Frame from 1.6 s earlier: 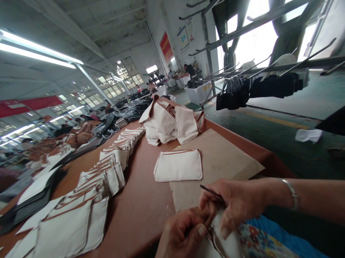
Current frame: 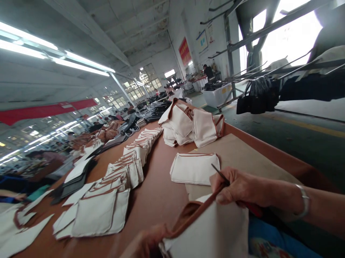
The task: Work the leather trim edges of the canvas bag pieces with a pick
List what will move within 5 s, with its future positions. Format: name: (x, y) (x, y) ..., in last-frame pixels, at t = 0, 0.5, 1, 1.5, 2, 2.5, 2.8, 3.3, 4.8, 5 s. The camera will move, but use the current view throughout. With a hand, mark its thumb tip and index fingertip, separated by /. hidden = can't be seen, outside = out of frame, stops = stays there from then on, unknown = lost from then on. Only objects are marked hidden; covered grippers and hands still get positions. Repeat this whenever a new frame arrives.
red-handled metal pick tool: (229, 183) (215, 207) (221, 196) (223, 192) (229, 198) (228, 201) (227, 202) (230, 199) (234, 205) (233, 207)
leather-trimmed white canvas bag piece: (213, 231) (212, 240) (221, 236) (228, 235) (233, 239) (234, 242) (233, 240) (237, 239) (237, 243) (238, 244)
right hand: (219, 206)/(216, 200) (217, 254)/(205, 227) (215, 217)/(217, 219) (224, 220)/(221, 221) (227, 221)/(220, 222) (230, 227)/(228, 231) (233, 229)/(226, 229) (230, 225)/(225, 222) (226, 224)/(225, 226) (228, 231)/(227, 230)

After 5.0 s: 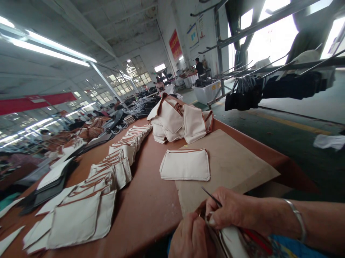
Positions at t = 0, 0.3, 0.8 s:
right hand: (214, 229)/(214, 228) (217, 234)/(214, 236) (214, 236)/(214, 237)

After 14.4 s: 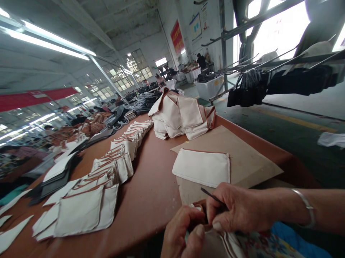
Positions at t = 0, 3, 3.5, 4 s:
red-handled metal pick tool: (218, 200) (208, 163) (216, 197) (220, 189)
leather-trimmed white canvas bag piece: (217, 242) (191, 224) (206, 236) (211, 224)
left hand: (206, 233)/(208, 226) outside (215, 250)/(195, 230) (221, 232)/(207, 230)
right hand: (222, 232)/(215, 233) (204, 178)/(203, 176) (219, 226)/(213, 218) (220, 218)/(213, 213)

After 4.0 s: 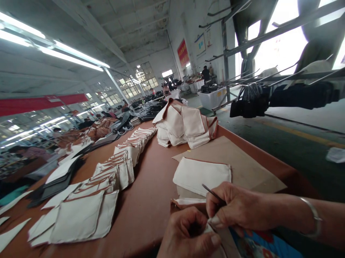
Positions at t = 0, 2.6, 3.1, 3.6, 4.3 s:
red-handled metal pick tool: (220, 199) (228, 207) (223, 226) (222, 210) (223, 212)
leather-trimmed white canvas bag piece: (210, 233) (217, 236) (210, 235) (218, 242) (212, 239)
left hand: (219, 240)/(206, 239) (200, 236)/(205, 228) (202, 233)/(206, 241) (212, 239)/(206, 247) (214, 233)/(214, 244)
right hand: (219, 227)/(213, 222) (221, 226)/(214, 229) (231, 244)/(226, 247) (223, 239)/(221, 235) (219, 232)/(221, 237)

